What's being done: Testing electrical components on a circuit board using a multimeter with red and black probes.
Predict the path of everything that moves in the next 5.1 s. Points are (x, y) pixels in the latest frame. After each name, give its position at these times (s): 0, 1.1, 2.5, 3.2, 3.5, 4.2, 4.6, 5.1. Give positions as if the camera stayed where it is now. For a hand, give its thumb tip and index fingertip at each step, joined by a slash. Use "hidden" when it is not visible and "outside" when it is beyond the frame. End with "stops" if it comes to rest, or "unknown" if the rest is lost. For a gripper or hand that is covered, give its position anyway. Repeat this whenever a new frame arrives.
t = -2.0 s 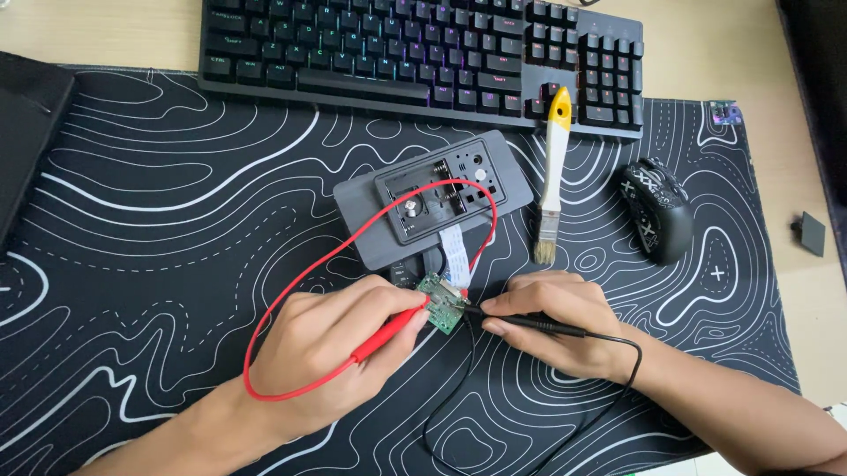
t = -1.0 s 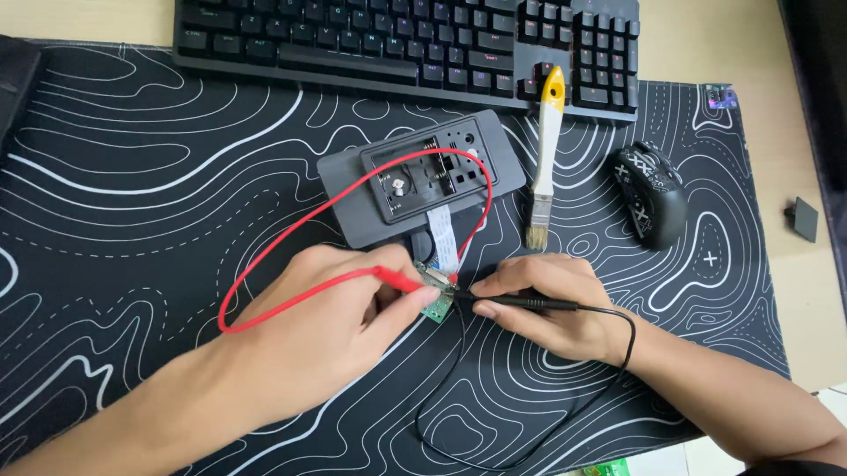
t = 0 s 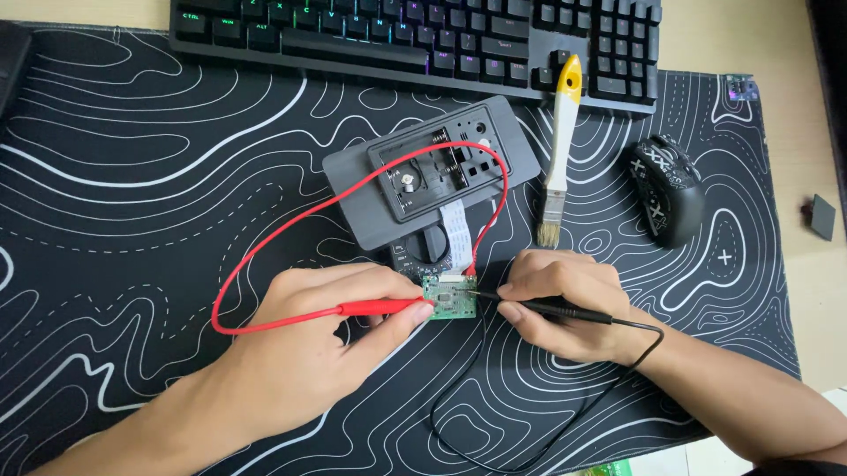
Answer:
red multimeter probe: (384, 307) (391, 317) (393, 322) (393, 304) (391, 284) (384, 298) (394, 297) (405, 316)
black multimeter probe: (553, 308) (553, 299) (553, 294) (554, 285) (554, 279) (547, 271) (544, 264) (550, 260)
small green circuit board: (450, 296) (459, 308) (461, 304) (464, 292) (464, 274) (457, 256) (460, 246) (460, 241)
left hand: (423, 312)/(422, 316) (434, 319)/(431, 328) (428, 323)/(433, 308) (428, 310)/(439, 292) (418, 290)/(428, 278) (407, 298)/(422, 261) (429, 282)/(433, 248) (436, 273)/(450, 260)
right hand: (505, 307)/(508, 297) (508, 299)/(510, 298) (504, 295)/(505, 286) (509, 285)/(505, 281) (505, 273)/(505, 270) (503, 266)/(505, 256) (505, 258)/(508, 248) (519, 255)/(518, 248)

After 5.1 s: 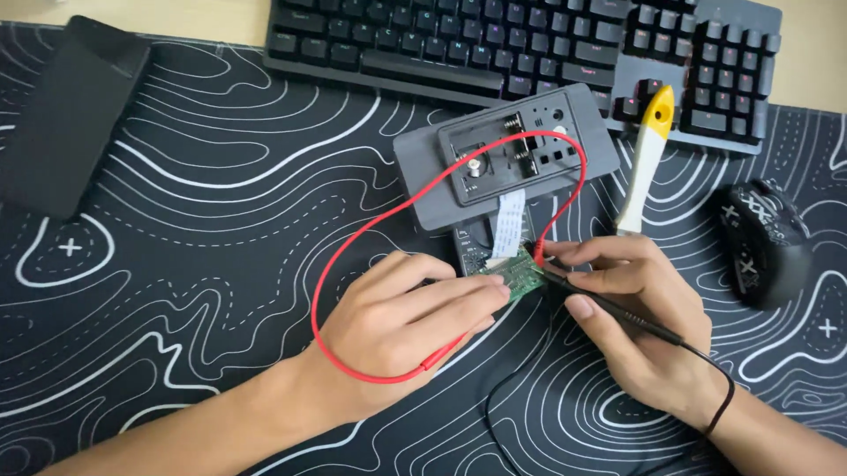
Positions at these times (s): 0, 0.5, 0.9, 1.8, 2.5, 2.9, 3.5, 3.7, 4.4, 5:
red multimeter probe: (450, 346) (441, 339) (443, 331) (451, 338) (453, 348) (447, 346) (452, 328) (451, 319) stops
black multimeter probe: (614, 308) (627, 319) (633, 321) (644, 333) (646, 329) (644, 330) (642, 328) (643, 327) (639, 328) (632, 328)
small green circuit board: (516, 275) (513, 279) (515, 281) (522, 285) (527, 289) stops

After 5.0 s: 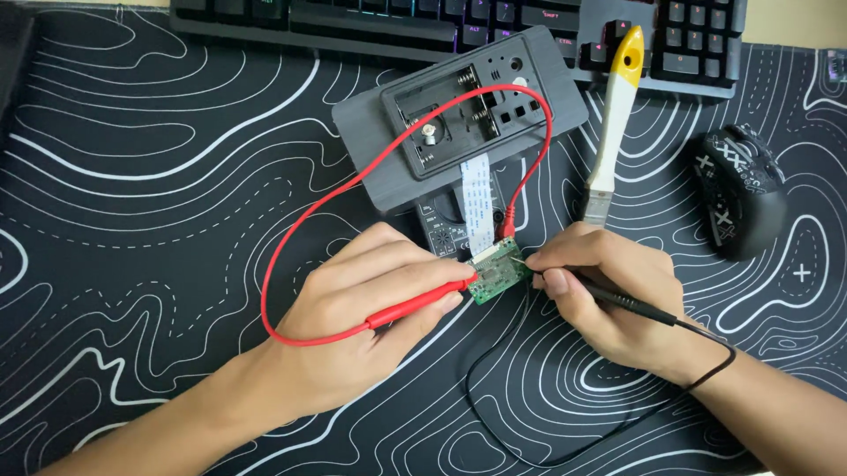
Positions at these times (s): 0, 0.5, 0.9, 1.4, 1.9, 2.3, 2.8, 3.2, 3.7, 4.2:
red multimeter probe: (418, 301) (422, 299) (420, 301) (422, 302) (423, 302) (423, 301) (422, 302) (423, 300) (424, 301) (435, 373)
black multimeter probe: (609, 296) (609, 291) (611, 288) (613, 258) (617, 268) (618, 276) (617, 288) (614, 289) (609, 286) (607, 287)
left hand: (457, 295)/(472, 274) (456, 295)/(473, 273) (457, 292)/(473, 277) (459, 293)/(474, 278) (459, 292)/(471, 273) (459, 290)/(475, 275) (460, 294)/(474, 279) (462, 293)/(477, 278) (462, 296)/(478, 282) (477, 312)/(482, 300)
right hand: (554, 275)/(538, 264) (555, 269)/(537, 264) (554, 269)/(539, 261) (541, 246)/(536, 237) (537, 266)/(540, 256) (543, 267)/(543, 259) (538, 276)/(544, 274) (539, 275)/(548, 281) (538, 276)/(539, 269) (535, 275)/(535, 267)

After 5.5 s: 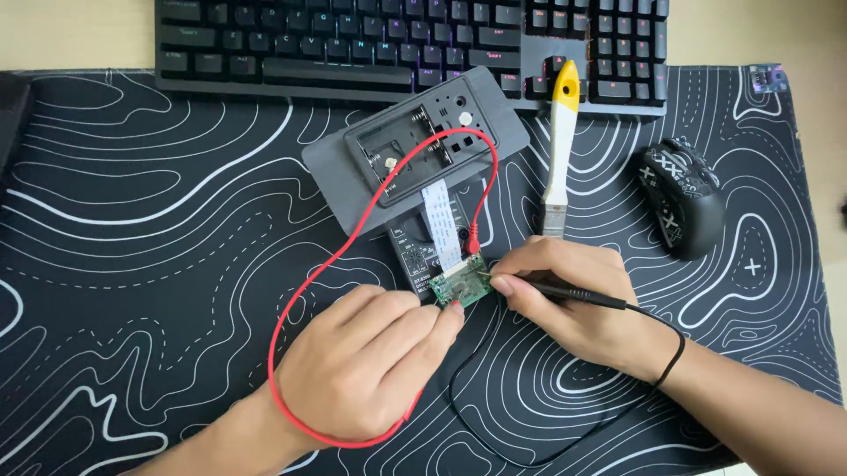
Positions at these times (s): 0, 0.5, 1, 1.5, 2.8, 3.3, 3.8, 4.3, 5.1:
red multimeter probe: (418, 391) (405, 334) (391, 336) (387, 319) (394, 318) (388, 319) (398, 314) (394, 316) (403, 308)
left hand: (451, 321)/(454, 313) (437, 322)/(453, 301) (424, 327)/(443, 306) (423, 306)/(441, 284) (427, 304)/(448, 284) (422, 305)/(441, 287) (431, 302)/(451, 281) (430, 300)/(448, 286) (433, 303)/(455, 270)

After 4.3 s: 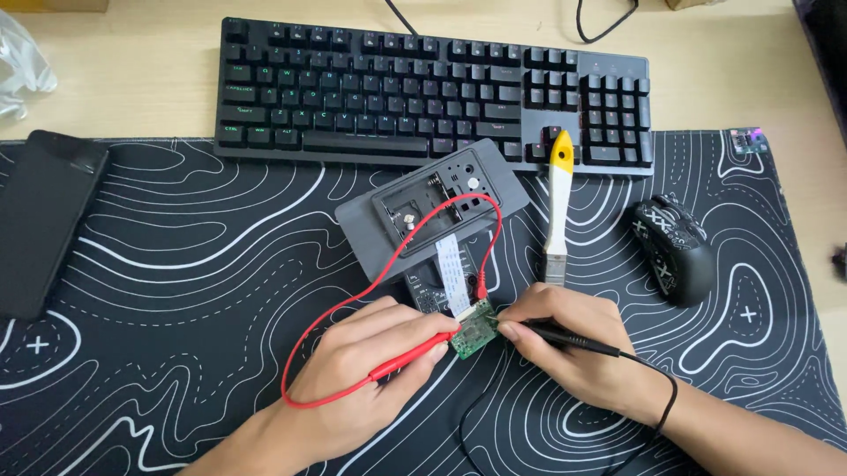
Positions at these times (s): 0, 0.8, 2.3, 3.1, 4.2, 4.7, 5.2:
red multimeter probe: (409, 356) (417, 348) (427, 344) (413, 355) (414, 355) (414, 360) (430, 347)
left hand: (441, 342)/(457, 329) (444, 344)/(464, 314) (455, 340)/(472, 309) (439, 348)/(458, 326) (441, 347)/(459, 323) (446, 348)/(461, 322) (457, 349)/(474, 309)

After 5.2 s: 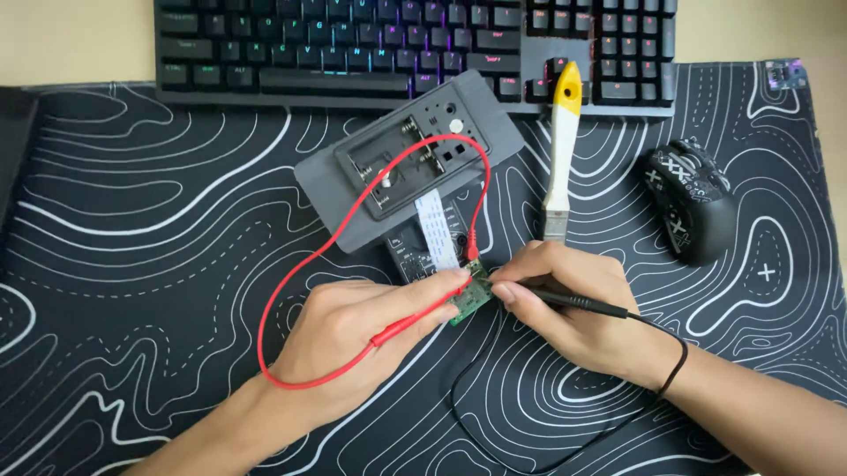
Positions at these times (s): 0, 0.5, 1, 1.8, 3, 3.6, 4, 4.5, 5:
red multimeter probe: (416, 316) (409, 320) (387, 333) (391, 326) stops
left hand: (446, 317)/(464, 274) (434, 314)/(454, 286) (414, 335)/(439, 306) (423, 332)/(443, 293) (424, 324)/(447, 294) (414, 326)/(439, 294) (416, 326)/(442, 295) (417, 320)/(440, 301) (421, 321)/(439, 302)

